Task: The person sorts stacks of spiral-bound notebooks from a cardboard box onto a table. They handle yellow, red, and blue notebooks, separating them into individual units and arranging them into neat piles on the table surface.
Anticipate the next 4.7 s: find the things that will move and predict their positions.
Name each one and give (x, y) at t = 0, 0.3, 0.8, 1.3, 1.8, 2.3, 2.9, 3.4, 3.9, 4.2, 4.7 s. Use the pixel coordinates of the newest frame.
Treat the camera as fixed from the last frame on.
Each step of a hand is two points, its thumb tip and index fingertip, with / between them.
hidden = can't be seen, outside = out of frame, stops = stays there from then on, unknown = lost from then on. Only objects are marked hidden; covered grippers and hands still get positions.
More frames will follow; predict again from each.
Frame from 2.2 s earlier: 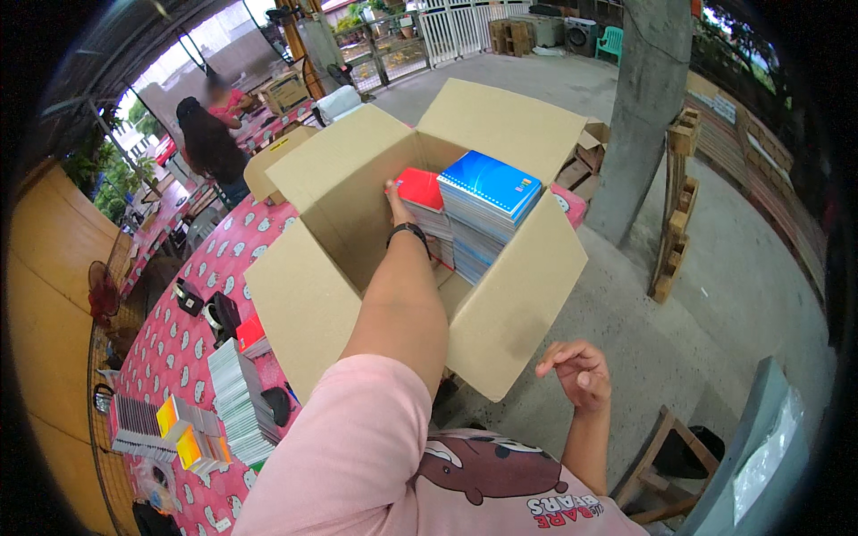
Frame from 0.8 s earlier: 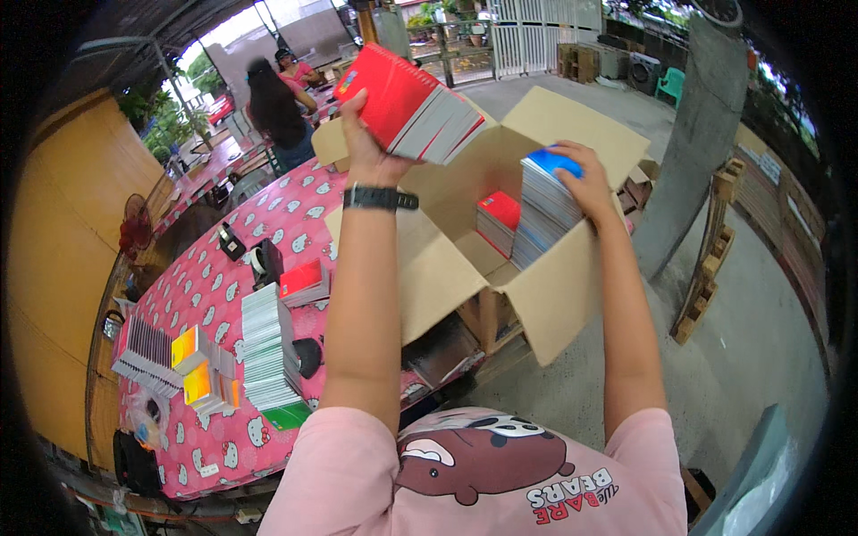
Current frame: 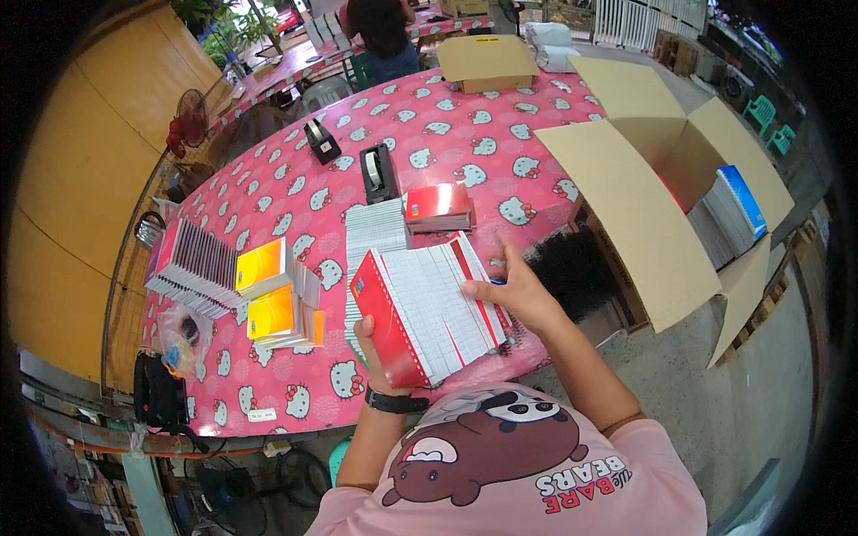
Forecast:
stack of red notebooks: (426, 308) (411, 304) (409, 305) (376, 319) (369, 310) (372, 290) (389, 284) (379, 288) (347, 276) (351, 286) (406, 206)
small bundle of red notebooks: hidden hidden hidden (460, 208) (447, 204) (429, 202) (431, 195) (431, 195) hidden hidden hidden
small bundle of red notebooks: hidden hidden hidden hidden hidden hidden hidden (397, 220) (399, 179) (415, 172) (416, 157)
left hand: (367, 315)/(406, 279) (355, 308)/(389, 286) (349, 321)/(385, 296) (328, 334)/(357, 309) (321, 328)/(347, 304) (319, 309)/(351, 277) (352, 283)/(380, 269) (354, 280)/(374, 270) (325, 271)/(344, 255) (323, 283)/(339, 268) (380, 198)/(401, 187)
right hand: (463, 288)/(487, 242) (454, 290)/(450, 280) (446, 288)/(445, 275) (461, 201)/(454, 193) (442, 195)/(432, 183) (435, 224)/(416, 173) (409, 276)/(425, 247) (436, 266)/(443, 242) (446, 192)/(437, 192) (447, 174)/(460, 180) (454, 191)/(451, 202)

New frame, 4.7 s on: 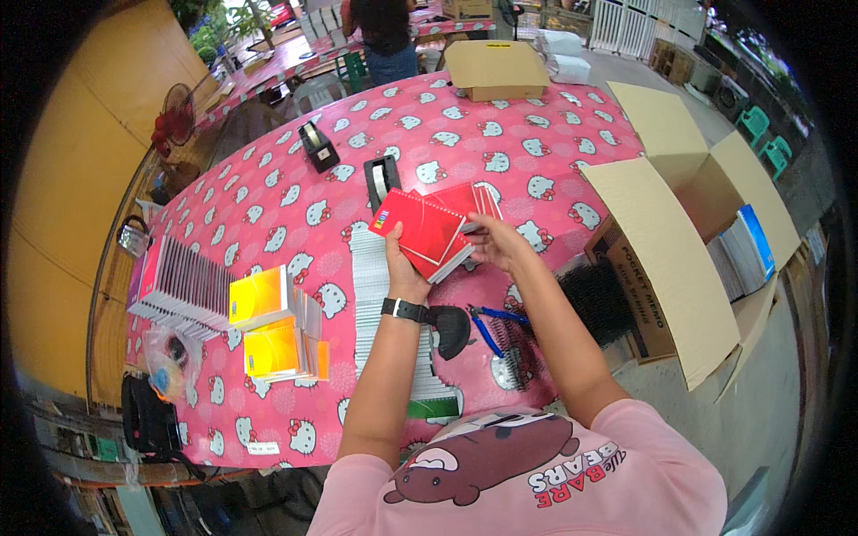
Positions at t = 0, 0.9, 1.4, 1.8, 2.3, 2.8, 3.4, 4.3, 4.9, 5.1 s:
stack of red notebooks: (424, 232) (410, 229) (465, 256) (462, 234) (464, 188) (454, 187) stops
stack of red notebooks: hidden hidden hidden hidden (696, 239) (696, 239) (627, 222) stops
left hand: (397, 224)/(418, 210) (382, 234)/(388, 211) (439, 272)/(418, 225) (435, 237)/(415, 206) (407, 170)/(388, 176) (707, 139)/(706, 150) (629, 214)/(640, 227) (631, 201)/(628, 228) (658, 210)/(647, 218) (662, 208)/(645, 209)
right hand: (473, 216)/(469, 227) (449, 249)/(452, 232) (486, 276)/(500, 223) (486, 232)/(491, 208) (484, 188)/(508, 171) (767, 429)/(766, 417) (729, 330)/(731, 325) (731, 335)/(727, 329) (729, 337)/(726, 329) (726, 330)/(723, 322)

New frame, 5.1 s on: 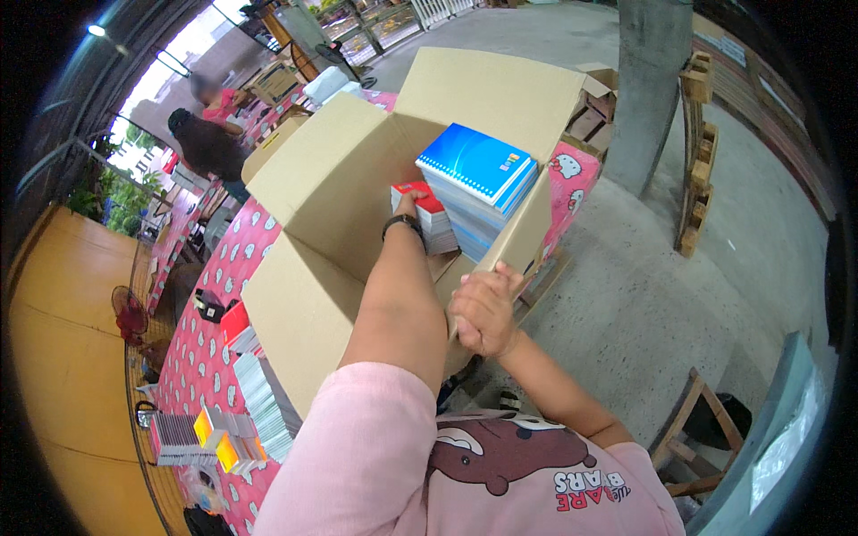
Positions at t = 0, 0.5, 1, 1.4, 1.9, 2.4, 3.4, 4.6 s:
stack of red notebooks: (424, 214) (314, 154) (263, 384) (285, 401) (299, 394) (299, 398) (243, 336) (265, 304)
small bundle of red notebooks: hidden hidden hidden hidden hidden hidden (305, 354) (327, 360)
left hand: (435, 188)/(436, 194) (290, 145)/(312, 139) (221, 412)/(233, 382) (239, 423)/(250, 402) (251, 414)/(263, 394) (254, 414)/(265, 395) (219, 346)/(223, 330) (263, 295)/(256, 285)
right hand: (463, 316)/(462, 305) (465, 288)/(461, 283) (258, 406)/(267, 348) (262, 402)/(270, 383) (270, 399)/(284, 368) (273, 399)/(285, 370) (310, 348)/(312, 342) (336, 356)/(340, 350)

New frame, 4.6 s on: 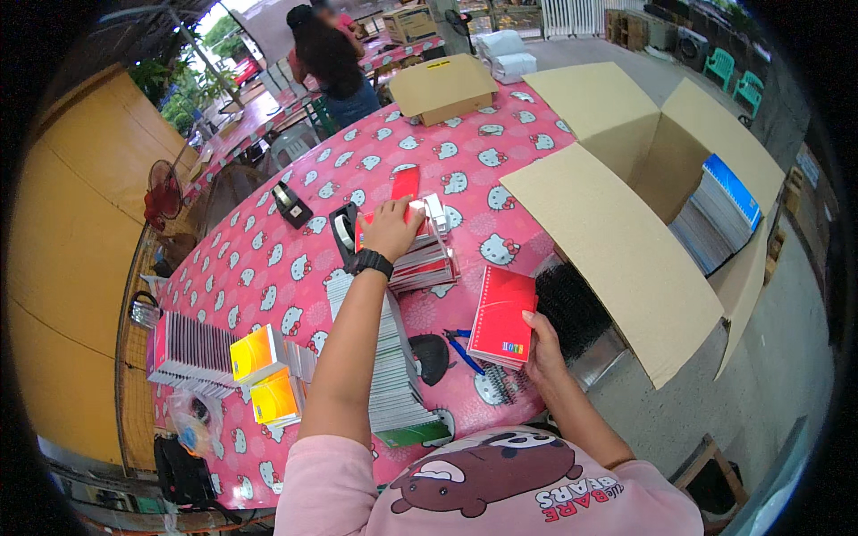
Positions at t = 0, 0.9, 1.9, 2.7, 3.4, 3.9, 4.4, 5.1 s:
small bundle of red notebooks: (503, 316) (407, 243) (385, 208) stops
loose red notebook cover: (406, 182) (406, 182) (406, 179) (400, 190) (419, 199) (437, 175) (429, 183) (426, 219)
bundle of red covers and white pages: hidden hidden (424, 187) (424, 187) (422, 213) (421, 207) (419, 205) (426, 209)
left hand: (421, 212)/(405, 198) (381, 261)/(393, 247) (309, 221)/(317, 217) (356, 200)/(358, 200) (406, 231)/(405, 216) (399, 218)/(397, 214) (393, 208)/(396, 202) (395, 215)/(399, 208)
right hand: (527, 314)/(520, 309) (437, 239)/(448, 221) (415, 186)/(425, 173) (415, 198)/(398, 186) (435, 194)/(423, 181) (438, 171)/(437, 163) (433, 173)/(431, 170) (428, 212)/(423, 199)

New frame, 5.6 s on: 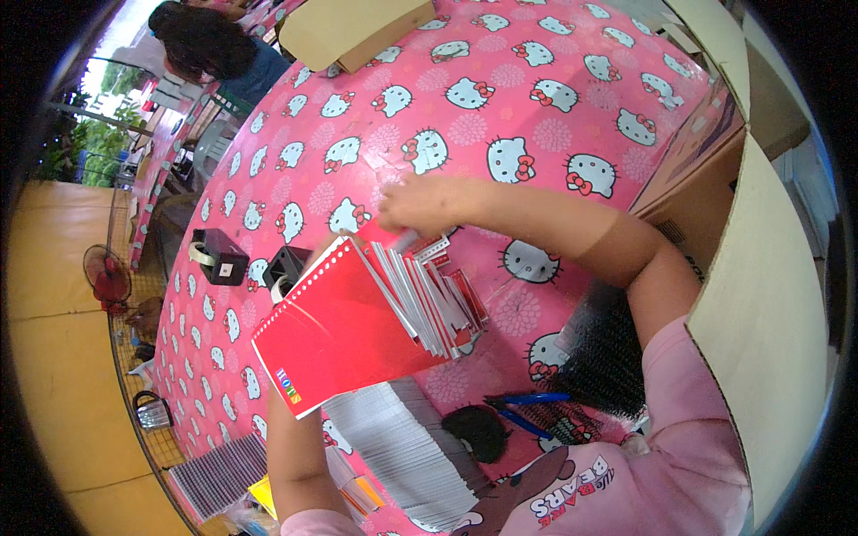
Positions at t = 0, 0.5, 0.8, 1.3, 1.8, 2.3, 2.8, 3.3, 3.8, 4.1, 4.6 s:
bundle of red covers and white pages: (410, 243) (411, 245) (424, 245) (433, 238) (427, 170) (537, 395) (479, 365) (480, 384) outside outside (307, 407)
left hand: (360, 247)/(354, 233) (351, 264)/(351, 254) (350, 267)/(351, 256) (345, 266)/(350, 255) (166, 388)/(161, 359) (524, 397)/(467, 355) (474, 376)/(445, 333) (467, 380)/(461, 354) (514, 508)/(485, 524) (308, 505)/(302, 459) (214, 353)/(256, 288)
right hand: (407, 237)/(391, 220) (402, 249)/(397, 220) (394, 254)/(413, 229) (405, 248)/(420, 236) (441, 167)/(453, 147) (530, 388)/(525, 329) (499, 363)/(490, 286) (504, 367)/(492, 330) (541, 451)/(494, 438) (430, 478)/(406, 381) (366, 266)/(382, 173)

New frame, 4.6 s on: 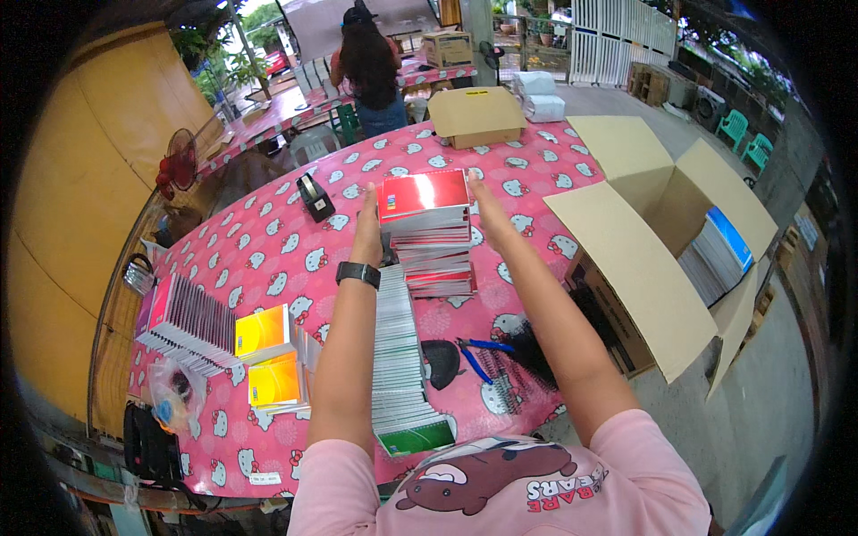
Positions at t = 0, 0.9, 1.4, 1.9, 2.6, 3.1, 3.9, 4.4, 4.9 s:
stack of blue notebooks: (723, 245) (723, 245) (723, 245) (723, 245) (711, 243) (712, 244) (651, 188) (497, 371) (495, 383)
left hand: (374, 181)/(396, 183) (376, 223)/(402, 222) (348, 192)/(371, 178) (336, 139)/(332, 124) (682, 244)/(680, 243) (711, 224)/(689, 244) (574, 146)/(583, 130) (467, 352)/(488, 334) (491, 366)/(508, 340)
right hand: (469, 175)/(473, 173) (477, 221)/(458, 230) (467, 183)/(466, 175) (470, 323)/(475, 280) (760, 439)/(754, 410) (762, 403)/(752, 378) (770, 317)/(761, 297) (646, 247)/(647, 238) (632, 272)/(629, 267)

